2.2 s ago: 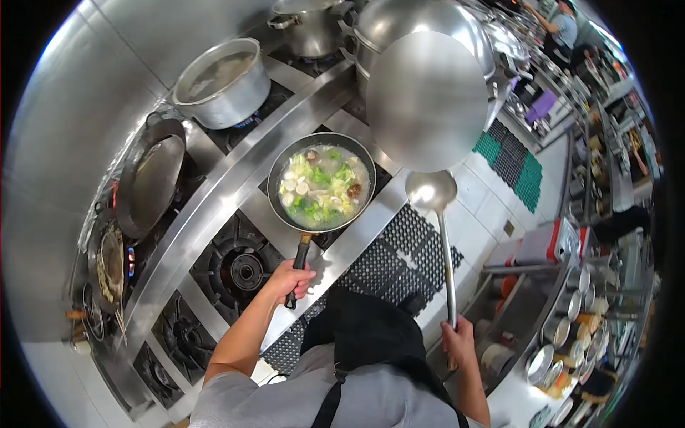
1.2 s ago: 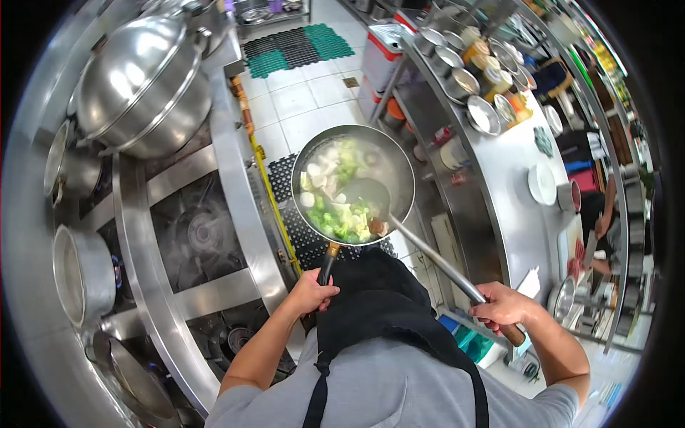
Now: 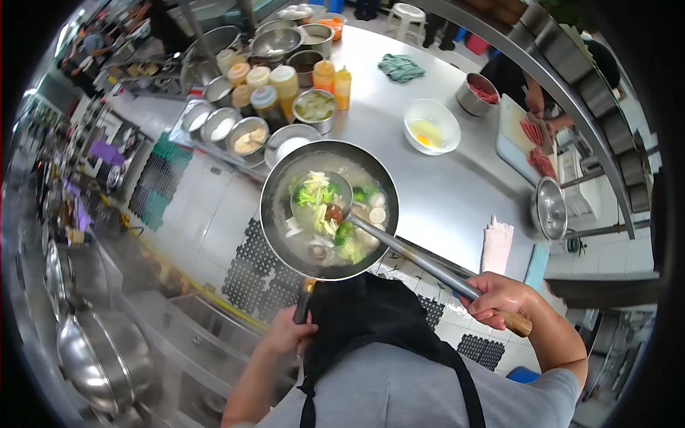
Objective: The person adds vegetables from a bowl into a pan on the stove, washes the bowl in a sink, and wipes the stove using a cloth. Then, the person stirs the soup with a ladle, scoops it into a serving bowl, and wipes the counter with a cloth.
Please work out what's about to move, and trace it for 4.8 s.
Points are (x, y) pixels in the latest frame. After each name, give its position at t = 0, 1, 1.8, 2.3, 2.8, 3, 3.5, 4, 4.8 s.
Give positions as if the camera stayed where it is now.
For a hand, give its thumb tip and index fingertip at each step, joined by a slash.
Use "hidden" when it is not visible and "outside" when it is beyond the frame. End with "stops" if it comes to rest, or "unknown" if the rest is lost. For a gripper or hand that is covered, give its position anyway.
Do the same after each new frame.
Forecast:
frying pan with black handle: (329, 211) (393, 143) (379, 173) (387, 199) (378, 249) (374, 256) (373, 250) (404, 187) (397, 155)
long steel ladle with wooden grip: (407, 250) (492, 155) (493, 167) (466, 191) (463, 293) (450, 321) (435, 322) (490, 234) (517, 149)
left hand: (316, 324)/(304, 322) (349, 241)/(342, 234) (380, 286)/(370, 283) (381, 307)/(373, 307) (363, 340)/(354, 338) (357, 347)/(348, 346) (358, 346)/(348, 344) (392, 294)/(383, 293) (408, 266)/(397, 264)
right hand: (473, 312)/(474, 307) (539, 226)/(537, 225) (517, 214)/(519, 214) (519, 251)/(522, 244) (503, 339)/(506, 338) (491, 366)/(493, 364) (474, 357)/(479, 354) (537, 282)/(535, 281) (554, 188)/(552, 188)

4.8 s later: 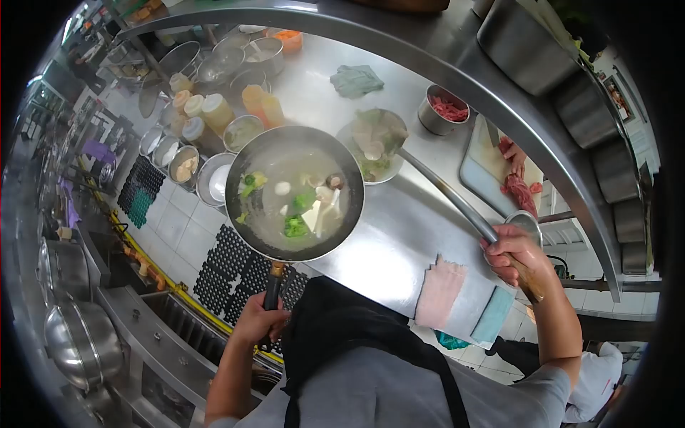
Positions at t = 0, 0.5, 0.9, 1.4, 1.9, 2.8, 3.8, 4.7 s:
frying pan with black handle: (294, 195) (270, 220) (257, 255) (247, 292) (250, 291) (296, 232) (279, 193) (289, 201)
long steel ladle with wooden grip: (445, 190) (430, 191) (365, 245) (341, 317) (326, 374) (355, 304) (419, 212) (346, 233)
left hand: (290, 312)/(279, 308) (273, 331)/(261, 329) (257, 351)/(248, 349) (249, 373)/(240, 371) (261, 369)/(254, 367) (288, 336)/(279, 332) (256, 304)/(247, 298) (256, 304)/(247, 301)
right hand: (494, 247)/(492, 247) (463, 255)/(471, 251) (422, 327)/(429, 318) (398, 384)/(401, 374) (354, 422)/(356, 419) (413, 368)/(410, 367) (436, 274)/(438, 275) (417, 293)/(420, 282)

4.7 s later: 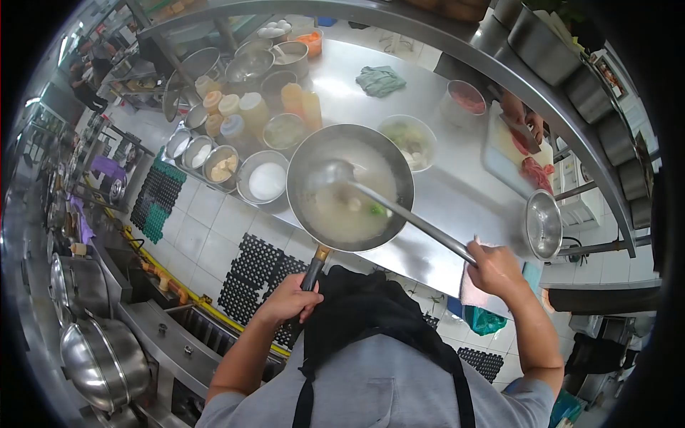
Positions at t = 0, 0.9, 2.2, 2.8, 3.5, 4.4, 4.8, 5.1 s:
frying pan with black handle: (350, 188) (357, 177) (347, 183) (346, 182) (335, 183) (339, 174) (347, 187) (338, 190)
long steel ladle with wooden grip: (407, 215) (435, 217) (408, 231) (490, 191) (463, 174) (419, 257) (416, 245) (465, 203)
left hand: (322, 295)/(312, 293) (333, 285)/(324, 283) (334, 294)/(326, 290) (335, 295)/(324, 292) (326, 294)/(316, 292) (334, 286)/(326, 285) (335, 298)/(327, 297) (330, 306)/(320, 304)
right hand: (476, 261)/(478, 251) (487, 287)/(490, 278) (479, 301)/(472, 303) (526, 247)/(524, 251) (496, 246)/(500, 240) (468, 317)/(467, 314) (488, 306)/(479, 307) (518, 272)/(509, 270)

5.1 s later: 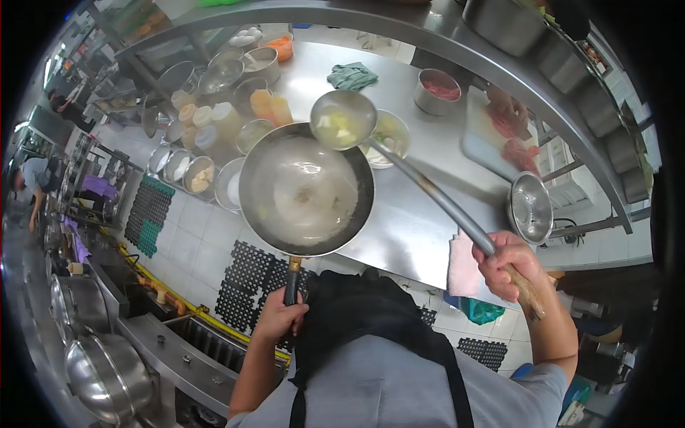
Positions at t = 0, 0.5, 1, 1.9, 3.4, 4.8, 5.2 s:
frying pan with black handle: (306, 190) (296, 193) (304, 192) (267, 331) outside hidden hidden
long steel ladle with wooden grip: (430, 190) (453, 182) (451, 181) (327, 289) outside hidden hidden
small yellow-green cabbage piece: hidden hidden hidden (353, 198) (353, 198) (518, 320) (579, 383)
left hand: (307, 305)/(297, 304) (301, 306)/(292, 305) (305, 303)/(296, 302) (357, 382)/(350, 387) outside (372, 224)/(371, 225) (446, 242)/(443, 244)
right hand: (494, 259)/(483, 258) (479, 229)/(479, 232) (491, 233)/(488, 235) (430, 298)/(425, 292) (315, 378)/(319, 374) (511, 321)/(509, 323) (569, 378)/(569, 380)

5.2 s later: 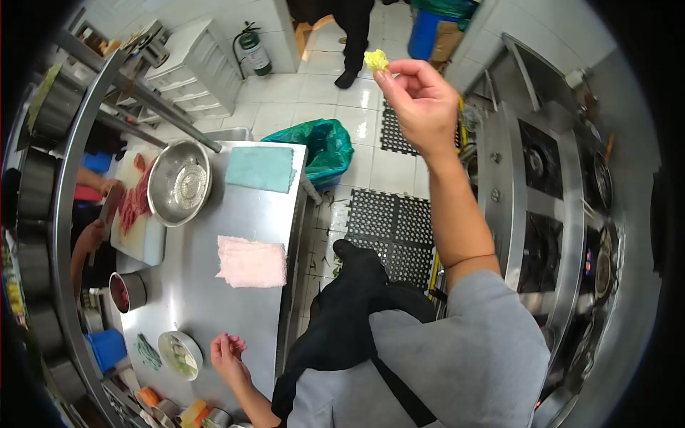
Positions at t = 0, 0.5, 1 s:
left hand: (221, 335)/(224, 334) (229, 383)/(227, 381) (208, 404)/(205, 403)
right hand: (373, 77)/(378, 74) (378, 227)/(387, 222) (242, 291)/(218, 269)

